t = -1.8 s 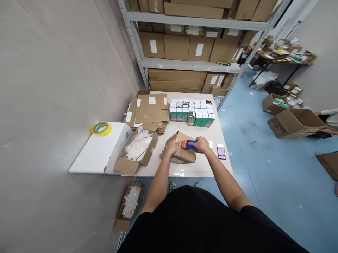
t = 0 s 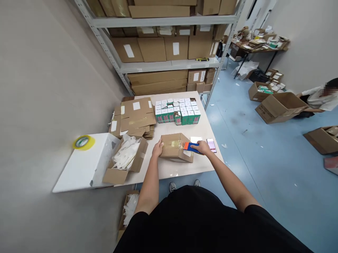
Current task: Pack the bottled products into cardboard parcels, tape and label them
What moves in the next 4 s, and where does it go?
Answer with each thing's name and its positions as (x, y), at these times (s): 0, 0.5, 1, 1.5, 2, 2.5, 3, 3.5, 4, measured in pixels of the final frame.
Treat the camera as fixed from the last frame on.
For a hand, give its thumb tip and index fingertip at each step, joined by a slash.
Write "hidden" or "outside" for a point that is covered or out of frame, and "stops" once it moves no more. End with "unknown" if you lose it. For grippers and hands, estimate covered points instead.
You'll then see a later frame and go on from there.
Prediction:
small cardboard parcel: (176, 148) (166, 149) (179, 152) (188, 153) (187, 152) (171, 150) (162, 152) (166, 150) (166, 149)
blue and orange tape dispenser: (191, 147) (164, 144) (174, 149) (191, 150) (217, 153) (183, 147) (159, 145) (179, 142) (191, 143)
left hand: (162, 143)/(161, 139) (155, 141)/(153, 140) (165, 149)/(166, 151) (173, 149)/(173, 150) (173, 148)/(172, 150) (156, 147)/(155, 147) (154, 145)/(155, 145) (157, 146)/(157, 147) (157, 146)/(156, 148)
right hand: (191, 146)/(197, 148) (164, 143)/(170, 143) (175, 149)/(180, 147) (190, 149)/(195, 148) (217, 153)/(223, 154) (183, 145)/(189, 146) (160, 144)/(165, 140) (178, 142)/(184, 141) (191, 144)/(196, 142)

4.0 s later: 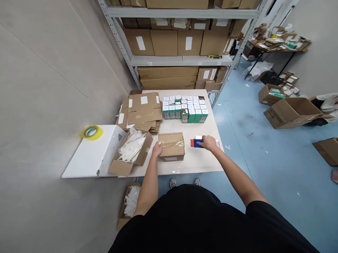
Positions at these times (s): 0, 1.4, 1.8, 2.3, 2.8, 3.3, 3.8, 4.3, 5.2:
small cardboard parcel: (171, 146) (170, 146) (170, 146) (170, 145) (171, 146) (172, 146) (178, 137) (179, 140) (180, 140)
blue and orange tape dispenser: (198, 143) (202, 149) (207, 152) (208, 156) stops
right hand: (198, 143)/(203, 142) (201, 149)/(205, 149) (207, 155)/(208, 154) (201, 153)/(202, 153) (184, 144)/(185, 143) (181, 143)/(180, 147) (189, 143)/(190, 141) unknown

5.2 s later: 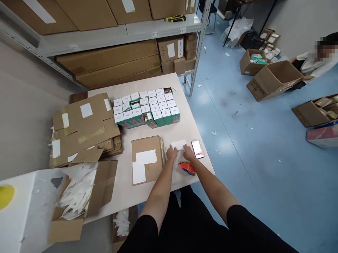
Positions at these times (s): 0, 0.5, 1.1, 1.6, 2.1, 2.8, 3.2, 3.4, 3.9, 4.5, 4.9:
stack of white labels: (178, 145) (179, 145) (180, 145) (166, 153) (179, 150) stops
white adhesive label: hidden hidden hidden (160, 155) (149, 159) (154, 157) (130, 173) (114, 179) (105, 184) (108, 200) (102, 212)
left hand: (176, 148)/(173, 146) (176, 148)/(171, 146) (171, 150)/(172, 151) (155, 156)/(153, 161) (144, 160)/(140, 166) (154, 165)/(153, 161) (133, 185)/(135, 178) (116, 191)/(121, 182) (108, 195)/(114, 186) (108, 210)/(115, 201) (102, 215)/(108, 208)
right hand: (183, 153)/(183, 145) (184, 154)/(182, 146) (187, 149)/(186, 143) (172, 155)/(171, 155) (174, 152)/(175, 151) (168, 163)/(168, 159) (141, 178)/(144, 173) (132, 186)/(135, 179) (122, 194)/(128, 190) (109, 208)/(117, 200) (101, 217)/(108, 210)

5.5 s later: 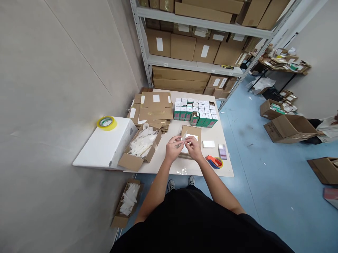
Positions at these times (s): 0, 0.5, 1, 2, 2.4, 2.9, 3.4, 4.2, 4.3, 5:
white adhesive label: (183, 141) (190, 137) (202, 135) (147, 179) (111, 208) outside outside (71, 232) (99, 199) (191, 141)
translucent label backing paper: hidden hidden hidden (185, 150) (145, 181) (103, 218) (114, 213) hidden hidden hidden
left hand: (183, 142)/(185, 141) (190, 141)/(192, 141) (201, 145)/(201, 142) unknown
right hand: (185, 142)/(184, 143) (194, 140)/(193, 142) (203, 143)/(201, 144) (195, 148)/(197, 149) (146, 184)/(151, 179) (106, 219)/(110, 215) (113, 216)/(115, 212) (92, 224)/(96, 222) (107, 207)/(111, 206) (197, 146)/(194, 148)

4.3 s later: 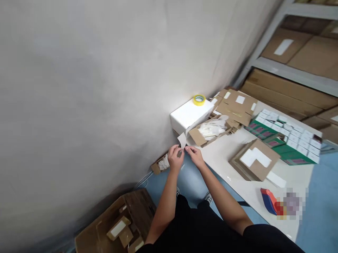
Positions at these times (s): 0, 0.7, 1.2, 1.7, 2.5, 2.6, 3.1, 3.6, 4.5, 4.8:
small cardboard parcel: (255, 161) (255, 161) (255, 161) (255, 161) (255, 161) (255, 161) (255, 161) (255, 161) (242, 143) (241, 143)
white adhesive label: (182, 140) (277, 155) (276, 166) (264, 165) (261, 166) (260, 165) (259, 166) (256, 162) (236, 136) (235, 135)
left hand: (182, 150)/(183, 150) (267, 164)/(260, 158) (265, 165)/(263, 163) (254, 165)/(256, 165) (252, 166)/(253, 165) (251, 167)/(252, 165) (254, 172)/(260, 164) (251, 162)/(252, 155) (236, 148)/(236, 137) (234, 146)/(236, 136)
right hand: (186, 148)/(184, 150) (280, 164)/(273, 165) (275, 173)/(270, 175) (263, 174)/(269, 175) (260, 174)/(264, 174) (260, 174)/(264, 174) (259, 172)/(259, 175) (259, 167)/(254, 168) (246, 155)/(252, 157) (244, 158)/(248, 156)

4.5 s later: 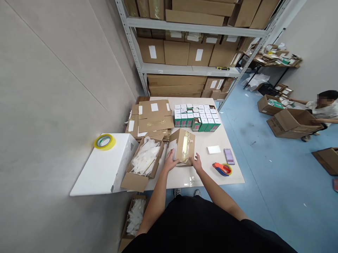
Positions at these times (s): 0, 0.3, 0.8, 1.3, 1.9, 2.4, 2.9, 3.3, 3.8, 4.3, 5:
small cardboard parcel: (182, 147) (181, 147) (192, 146) (191, 140) (139, 208) outside outside outside outside hidden hidden
left hand: (179, 160)/(174, 148) (177, 159)/(173, 147) (192, 157)/(183, 147) (200, 161)/(185, 149) outside outside unknown
right hand: (190, 157)/(195, 152) (190, 160)/(192, 153) (207, 155)/(205, 146) (215, 152)/(210, 141) (177, 218)/(161, 200) outside unknown

